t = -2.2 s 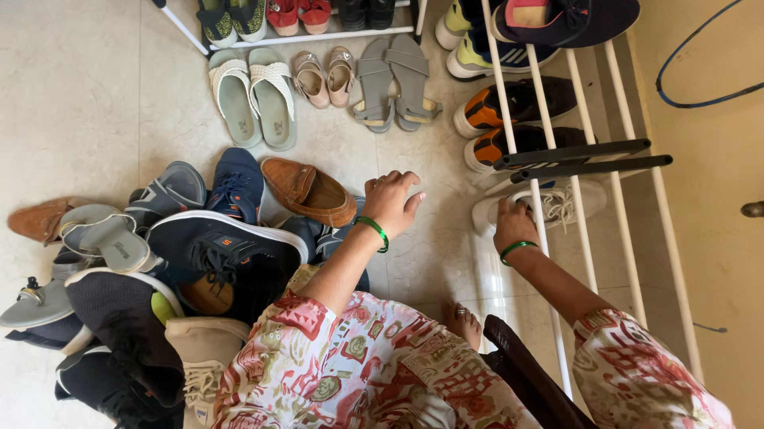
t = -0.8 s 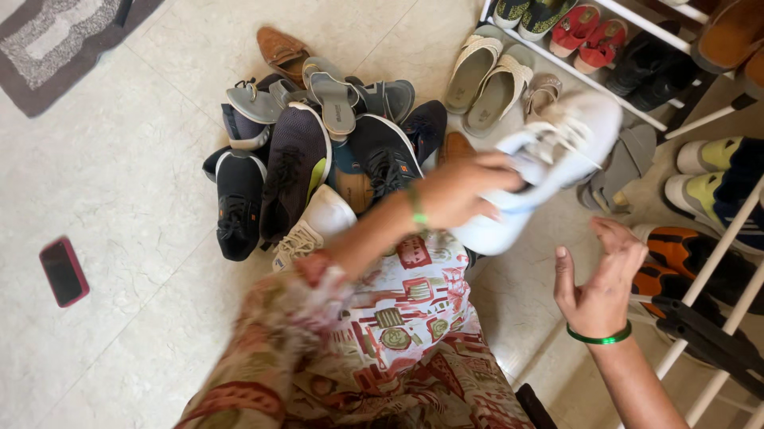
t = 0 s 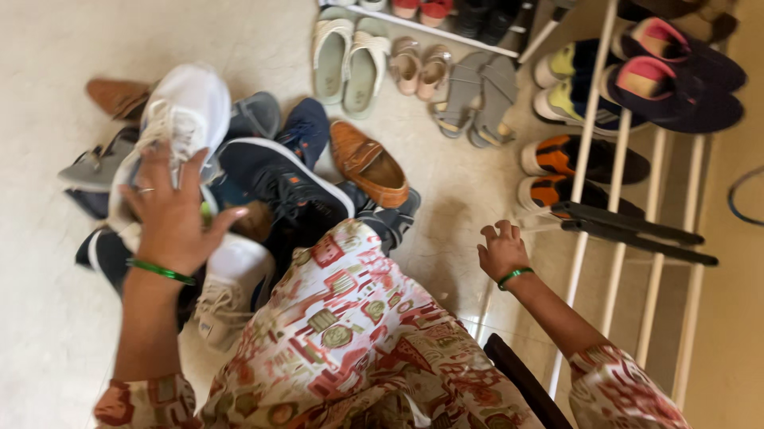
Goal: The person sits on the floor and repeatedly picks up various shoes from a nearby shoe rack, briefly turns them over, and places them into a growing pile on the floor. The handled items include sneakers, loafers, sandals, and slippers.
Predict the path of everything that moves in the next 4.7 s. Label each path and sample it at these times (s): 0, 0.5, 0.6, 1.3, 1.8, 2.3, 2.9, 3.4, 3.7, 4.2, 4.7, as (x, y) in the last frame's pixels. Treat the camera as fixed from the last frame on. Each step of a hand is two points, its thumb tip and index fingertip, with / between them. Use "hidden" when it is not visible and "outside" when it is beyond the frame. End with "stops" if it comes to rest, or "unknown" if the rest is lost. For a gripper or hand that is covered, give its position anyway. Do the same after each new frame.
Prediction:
white sneaker with blue stripe: (174, 137) (197, 165) stops
black and orange striped sneaker: (575, 198) (575, 198) (579, 194) (508, 185) (491, 182) (352, 105) (258, 167) (277, 157) (282, 170) stops
black and orange striped sneaker: (583, 160) (583, 160) (583, 160) (583, 160) (583, 160) (583, 160) (583, 160) (583, 160) (583, 160) (609, 164) (581, 162)
left hand: (245, 211)/(206, 149) (483, 239)/(490, 207) (474, 242)/(479, 213) (451, 218)/(452, 189) (454, 211)/(460, 163) (416, 143)/(411, 107) (255, 183)/(246, 142) (295, 126)/(261, 84) (465, 200)/(457, 166) (462, 222)/(453, 194) (387, 165)/(379, 150)
right hand: (481, 248)/(484, 231) (505, 195)/(515, 172) (515, 185)/(526, 162) (461, 194)/(471, 167) (458, 196)/(469, 172) (402, 195)/(380, 171) (334, 214)/(314, 193) (614, 176)/(622, 155) (547, 170)/(554, 149) (540, 153)/(575, 130) (540, 150)/(568, 126)

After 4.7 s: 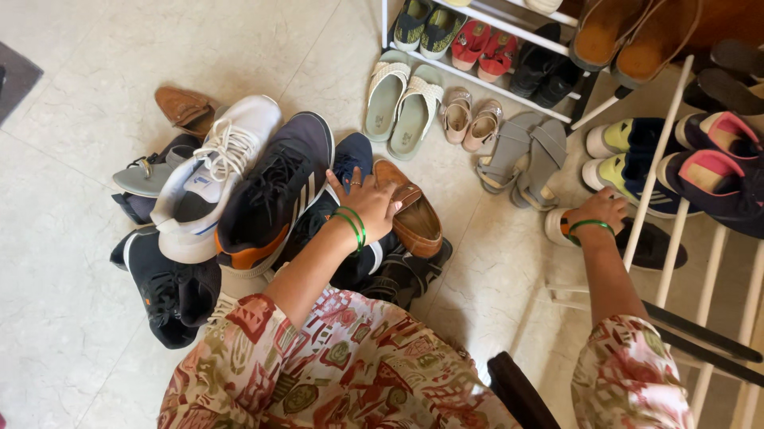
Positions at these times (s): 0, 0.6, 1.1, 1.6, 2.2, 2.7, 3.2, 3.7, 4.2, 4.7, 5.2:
black and orange striped sneaker: (618, 238) (516, 236) (407, 229) (432, 215) stops
green slide with white woven straps: (415, 112) (415, 112) (415, 112) (415, 112) (434, 102) (417, 68) (345, 238) (315, 260) stops
green slide with white woven straps: (386, 95) (386, 95) (386, 95) (386, 95) (386, 95) (386, 95) (386, 95) (386, 95) (401, 93) (401, 111) (355, 112)
left hand: (396, 206)/(392, 188) (386, 190)/(388, 169) (390, 210)/(391, 187) (355, 205)/(359, 174) (305, 210)/(295, 174) (282, 202)/(268, 157) (269, 209)/(263, 174) (243, 180)/(235, 151) (266, 202)/(232, 178) (271, 202)/(234, 176) (223, 203)/(192, 148)
right hand: (575, 215)/(611, 195) (511, 236)/(525, 204) (422, 263)/(413, 233) (426, 147)/(427, 126) (395, 107)/(407, 97) (432, 60)/(426, 43) (373, 249)/(365, 251) (351, 133)/(348, 130) (411, 99)/(429, 106) (414, 99)/(419, 103) (387, 96)/(382, 108)

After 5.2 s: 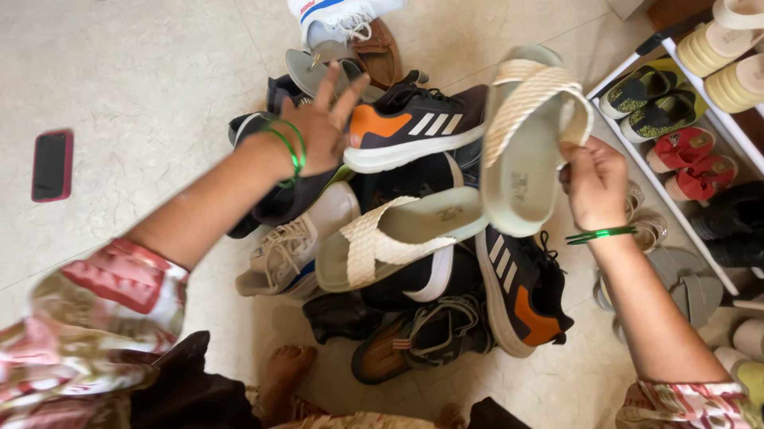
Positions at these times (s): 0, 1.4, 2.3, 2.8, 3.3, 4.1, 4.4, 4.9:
green slide with white woven straps: (400, 238) (400, 238) (400, 238) (400, 238) (400, 238) (458, 274) (443, 273) (419, 253)
green slide with white woven straps: (531, 141) (255, 139) (255, 139) (255, 139) (255, 139) (280, 146) (298, 141) (282, 152)
grey strap sandal: (668, 272) (668, 272) (639, 300) (624, 286) (312, 188) (325, 153) stops
grey strap sandal: (695, 300) (686, 323) (659, 325) (673, 289) (385, 146) (503, 233) stops
left hand: (354, 141)/(366, 76) (535, 266)/(570, 230) (496, 202)/(512, 185) (512, 169)/(539, 144) (377, 36)/(377, 21) (290, 96)/(249, 78) (329, 83)/(299, 86) (338, 80)/(312, 66)
right hand: (571, 146)/(557, 154) (626, 327)/(656, 345) (657, 323)/(663, 326) (669, 301)/(668, 299) (410, 185)/(433, 181) (494, 280)/(480, 239) (481, 293)/(461, 263) (445, 260)/(448, 256)

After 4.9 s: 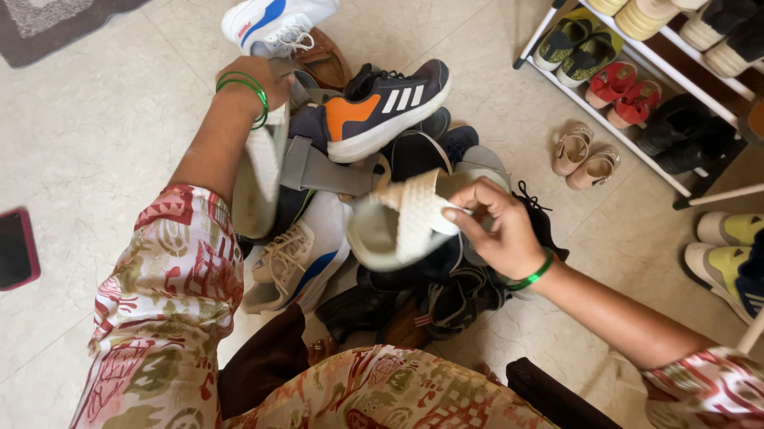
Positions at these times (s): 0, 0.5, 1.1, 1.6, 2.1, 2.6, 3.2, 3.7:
black and orange striped sneaker: (384, 110) (410, 90) (381, 96) stops
green slide with white woven straps: (420, 217) (393, 183) (370, 182) stops
green slide with white woven straps: (263, 161) (248, 144) stops
small pink child's sandal: (593, 168) (593, 168) (593, 168) (593, 161) (572, 157) (480, 267) (473, 274) (473, 274)
small pink child's sandal: (572, 149) (572, 149) (572, 149) (572, 149) (572, 149) (572, 149) (570, 135) (530, 107)
left hand: (294, 80)/(264, 74) (422, 110)/(417, 73) (493, 211)/(514, 177) (486, 222)/(508, 181) (496, 167)/(491, 166) (491, 173)/(488, 173) (475, 195)/(477, 162) (477, 191)/(476, 125)
right hand: (446, 215)/(448, 211) (449, 229)/(442, 213) (555, 189)/(567, 162) (574, 177)/(591, 165) (587, 148)/(600, 138) (507, 236)/(510, 236) (551, 169)/(569, 140) (537, 138)/(540, 130)

